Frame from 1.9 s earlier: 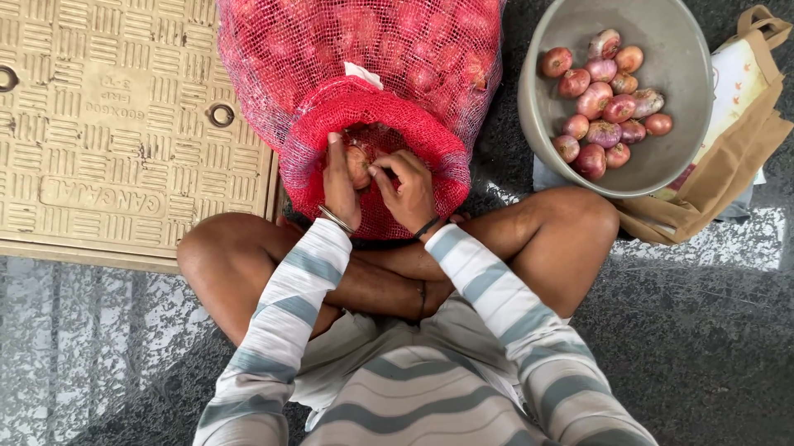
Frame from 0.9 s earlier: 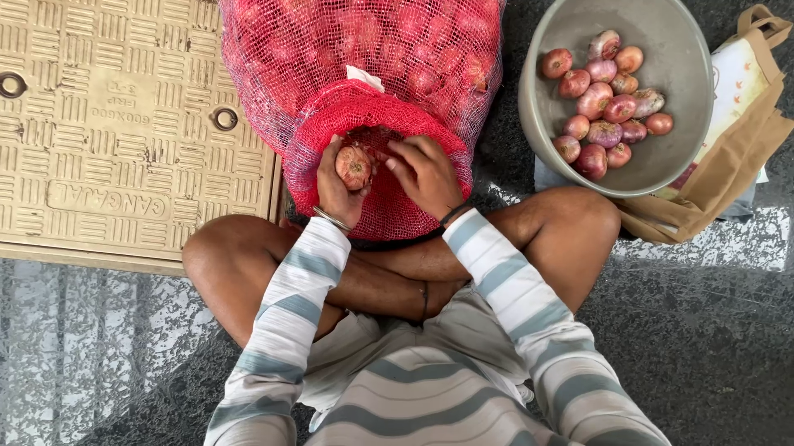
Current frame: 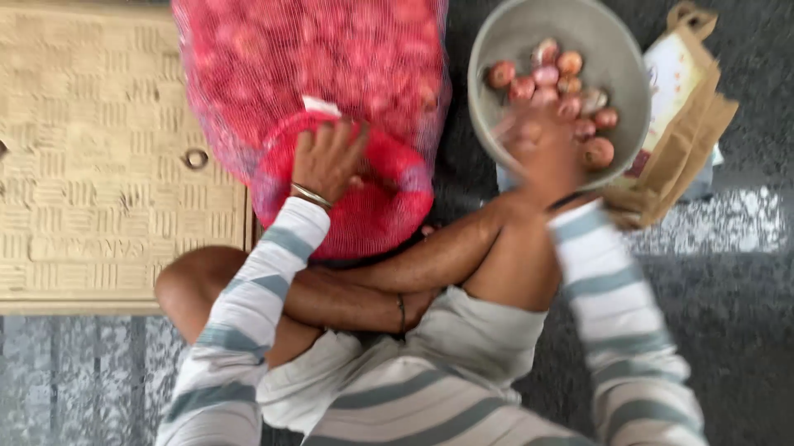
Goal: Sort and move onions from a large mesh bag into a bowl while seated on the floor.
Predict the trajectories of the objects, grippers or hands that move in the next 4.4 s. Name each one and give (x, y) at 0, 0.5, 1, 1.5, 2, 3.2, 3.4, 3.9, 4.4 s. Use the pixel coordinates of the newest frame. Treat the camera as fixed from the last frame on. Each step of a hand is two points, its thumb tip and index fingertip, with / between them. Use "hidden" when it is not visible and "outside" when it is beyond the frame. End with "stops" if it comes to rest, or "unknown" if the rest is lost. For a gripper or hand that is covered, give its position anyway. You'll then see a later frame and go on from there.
red mesh onion bag: (320, 118) (329, 104) (322, 119) stops
left hand: (351, 158)/(352, 126) (331, 130)/(321, 116) (335, 177)/(326, 163) (338, 185)/(329, 158) (352, 174)/(351, 166) (322, 153)/(311, 160) (351, 173)/(339, 164) (314, 158)/(311, 165) (329, 165)/(324, 167)
right hand: (493, 139)/(495, 135) (320, 171)/(313, 162) (369, 175)/(357, 159) (366, 165)/(358, 154) (368, 166)/(348, 163) (376, 159)/(355, 155) (379, 159)/(359, 162) (387, 157)/(359, 161) (393, 158)/(362, 164)

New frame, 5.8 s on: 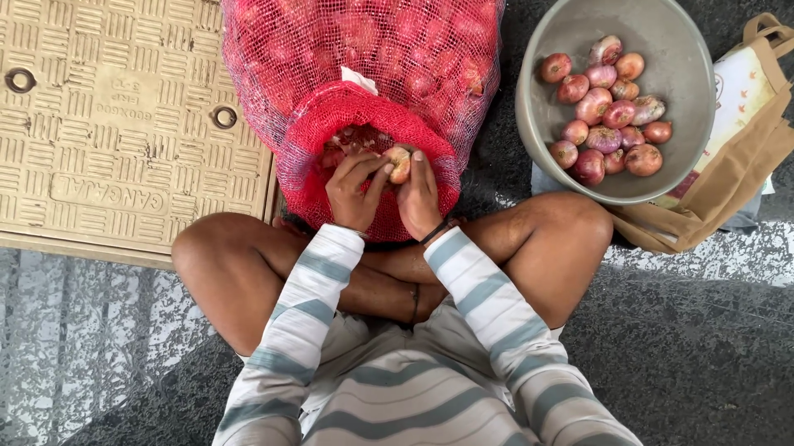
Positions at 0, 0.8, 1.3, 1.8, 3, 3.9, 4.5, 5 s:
red mesh onion bag: (363, 107) (363, 107) (385, 115) (388, 107) (388, 119) stops
small golden onion: (397, 165) (488, 141) (554, 96) stops
small pink-purple onion: hidden hidden hidden hidden (389, 157) (380, 170) (405, 166) (405, 164)
left hand: (389, 169)/(384, 153) (373, 161)/(361, 137) (369, 128)/(358, 126) (372, 114)/(368, 101) (384, 157)/(363, 139) (365, 145)/(360, 162) (402, 174)/(393, 155) (388, 172)/(390, 144)
right hand: (421, 154)/(395, 150) (477, 151)/(486, 135) (536, 150)/(537, 142) (447, 144)/(443, 135) (394, 168)/(386, 147) (387, 188)/(389, 149) (396, 181)/(402, 152) (394, 180)/(400, 145)

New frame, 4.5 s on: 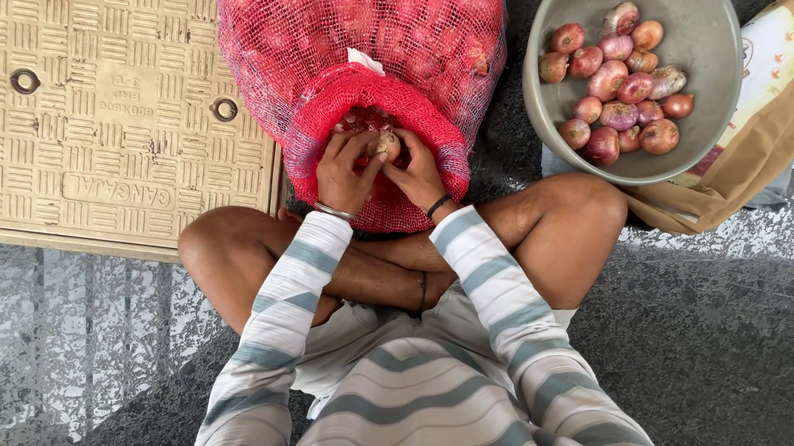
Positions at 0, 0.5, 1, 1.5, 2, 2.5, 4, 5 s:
small pink-purple onion: (386, 146) (386, 144) (382, 146) (369, 147) (361, 148) (373, 152) stops
left hand: (381, 155)/(369, 134) (368, 153)/(367, 122) (363, 147)/(365, 127) (371, 162)/(368, 133) (370, 156)/(360, 131) (357, 142)/(373, 128) (345, 131)/(343, 132) (372, 136)/(364, 133)
right hand: (379, 162)/(386, 131) (374, 162)/(380, 124) (387, 147)/(379, 129) (401, 135)/(391, 132) (386, 155)/(379, 128) (396, 143)/(390, 147) (370, 169)/(380, 132) (373, 171)/(379, 127)

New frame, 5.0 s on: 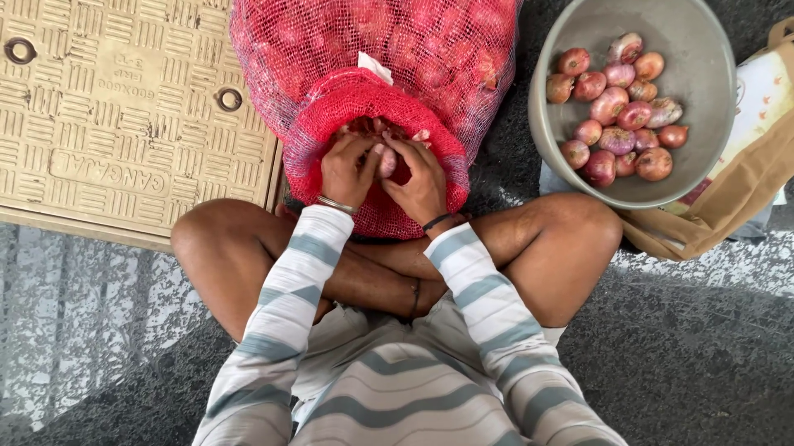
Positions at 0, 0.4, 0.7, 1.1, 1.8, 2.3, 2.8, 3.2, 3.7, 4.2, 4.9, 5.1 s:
red mesh onion bag: (372, 102) (372, 102) (372, 102) (372, 102) (372, 102) (372, 102) (383, 113) (381, 111) (377, 107) (382, 111) (387, 109) (386, 117)
small pink-purple onion: (385, 161) (384, 156) (390, 154) (383, 159) (375, 161) (393, 167) (687, 117) (704, 139) stops
left hand: (381, 146)/(373, 142) (346, 136)/(350, 139) (373, 144)/(371, 139) (353, 131)/(348, 142) (378, 151)/(360, 143) (392, 158)/(387, 149) (379, 141)/(373, 95) (381, 101)/(377, 92) (382, 129)/(379, 110) (398, 131)/(394, 115) (376, 116)/(376, 98) (387, 124)/(385, 106)
right hand: (379, 180)/(388, 138) (377, 172)/(394, 137) (380, 171)/(396, 135) (371, 176)/(390, 136) (379, 179)/(386, 135) (395, 197)/(404, 148) (637, 147)/(670, 123) (385, 158)/(389, 148) (381, 156)/(384, 145) (372, 161)/(390, 139) (445, 125)/(449, 103) (440, 133)/(443, 112)

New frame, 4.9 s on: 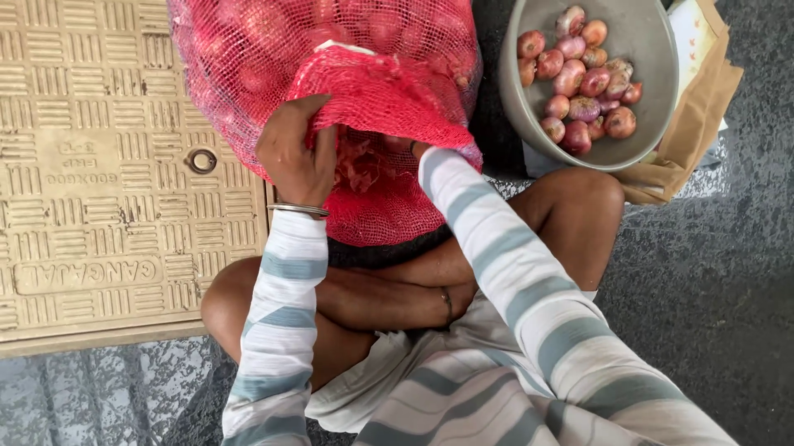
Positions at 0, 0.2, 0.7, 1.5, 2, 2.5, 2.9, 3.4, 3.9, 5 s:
red mesh onion bag: (335, 109) (335, 117) (350, 104) stops
large pink onion: hidden hidden (409, 167) (438, 177) (418, 177) (416, 171) (415, 172) (388, 182) (387, 189) (383, 182)
left hand: (328, 118)/(325, 100) (340, 124)/(335, 107) (388, 179)/(384, 165) (375, 169)/(354, 145) (392, 168)/(365, 167) (360, 154)/(370, 161) (341, 152)/(334, 147) (333, 160)/(352, 143) (351, 159)/(359, 169) (349, 150)/(356, 153)
right hand: (384, 114)/(382, 92) (385, 122)/(382, 102) (386, 172)/(376, 171) (390, 152)/(384, 148) (388, 154)/(369, 157) (394, 145)/(370, 151) (395, 137)/(365, 149) (377, 131)/(366, 133) (367, 179)/(380, 174) (378, 183)/(378, 175)

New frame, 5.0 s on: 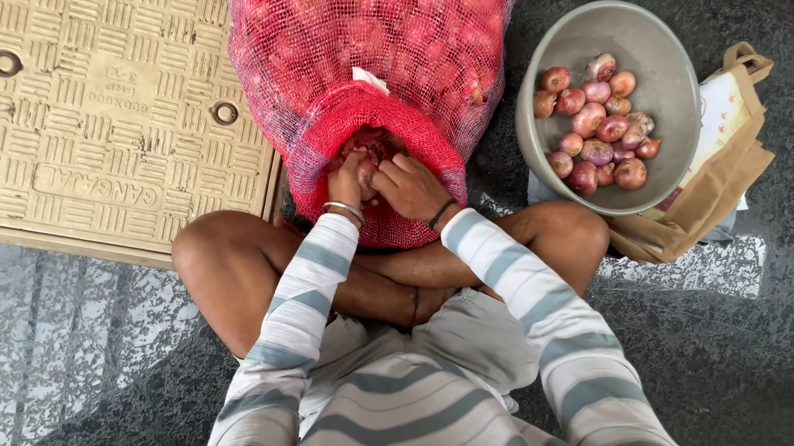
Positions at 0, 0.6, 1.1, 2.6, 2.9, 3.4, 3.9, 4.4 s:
red mesh onion bag: (367, 110) (367, 110) (367, 110) (367, 110) (370, 116) (382, 110) (372, 132) (372, 132)
large pink onion: (366, 176) (359, 165) (366, 165) (617, 136) (679, 227) stops
small reddish onion: hidden hidden hidden hidden hidden hidden (413, 184) (402, 200)
left hand: (361, 154)/(368, 159) (345, 140)/(355, 142) (349, 136)/(373, 158) (386, 174)/(381, 154) (395, 110)/(412, 95) (410, 178)/(403, 151) (402, 199)/(398, 172) (398, 190)/(400, 174)
right hand: (379, 188)/(380, 181) (387, 174)/(393, 147) (395, 154)/(395, 158) (575, 142)/(610, 116) (500, 181)/(497, 168) (419, 157)/(423, 139) (415, 201)/(404, 167) (417, 175)/(399, 193)

